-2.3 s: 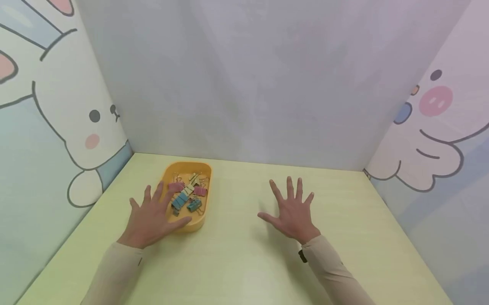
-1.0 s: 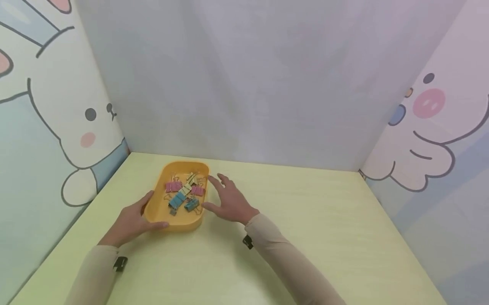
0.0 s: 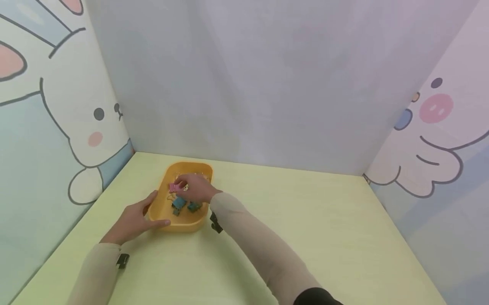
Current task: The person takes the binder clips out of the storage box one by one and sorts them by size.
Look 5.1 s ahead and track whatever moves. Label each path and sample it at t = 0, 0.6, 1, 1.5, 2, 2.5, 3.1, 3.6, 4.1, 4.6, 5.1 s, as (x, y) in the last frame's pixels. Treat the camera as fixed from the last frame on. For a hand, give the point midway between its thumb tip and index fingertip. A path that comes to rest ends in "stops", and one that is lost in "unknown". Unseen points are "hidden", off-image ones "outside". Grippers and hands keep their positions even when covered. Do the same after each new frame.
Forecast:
large blue binder clip: (179, 202) (178, 204) (182, 207) (181, 200) (192, 184) (213, 174) (227, 185) (226, 186) (226, 185) (224, 181) (224, 181)
right hand: (172, 191) (168, 194) (171, 197) (175, 191) (188, 172) (211, 163) (227, 176) (226, 177) (228, 177) (229, 170) (222, 165)

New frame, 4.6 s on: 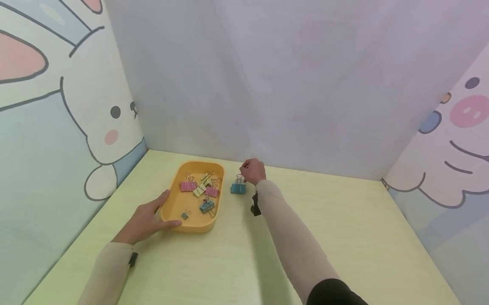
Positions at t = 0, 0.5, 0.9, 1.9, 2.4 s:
right hand: (240, 171) (234, 165) (216, 167) (207, 173) (214, 162)

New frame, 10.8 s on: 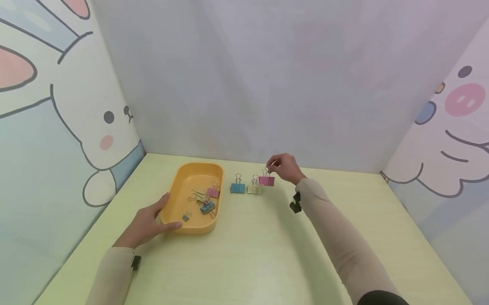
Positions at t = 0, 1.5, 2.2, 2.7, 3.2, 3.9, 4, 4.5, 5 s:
large pink binder clip: (267, 180) (271, 190) stops
medium pink binder clip: (213, 192) (213, 192) (213, 192) (213, 192) (213, 192) (212, 192) (212, 188) (216, 181) (237, 183)
right hand: (269, 169) (272, 178) (256, 163) (215, 176) (215, 183) (213, 182) (212, 179) (216, 170) (236, 172)

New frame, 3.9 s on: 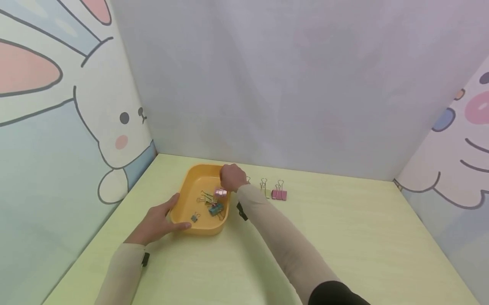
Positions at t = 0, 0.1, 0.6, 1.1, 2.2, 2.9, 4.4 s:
medium pink binder clip: (221, 193) (221, 190) (225, 183) (246, 185) (247, 204) (246, 206) hidden
right hand: (222, 183) (221, 181) (226, 172) (245, 175) (246, 194) (244, 196) (217, 204)

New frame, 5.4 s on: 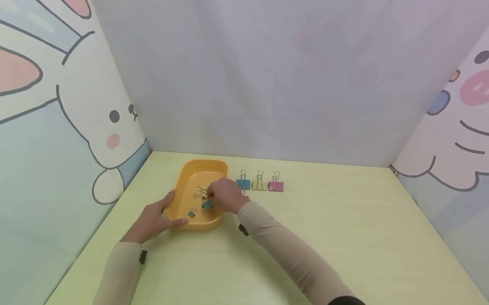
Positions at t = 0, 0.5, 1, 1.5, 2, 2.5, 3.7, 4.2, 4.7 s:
medium blue binder clip: (209, 204) (212, 202) (223, 199) (248, 199) (260, 202) stops
right hand: (207, 201) (208, 193) (220, 189) (246, 189) (258, 195) (258, 193) (257, 191) (258, 192) (258, 186)

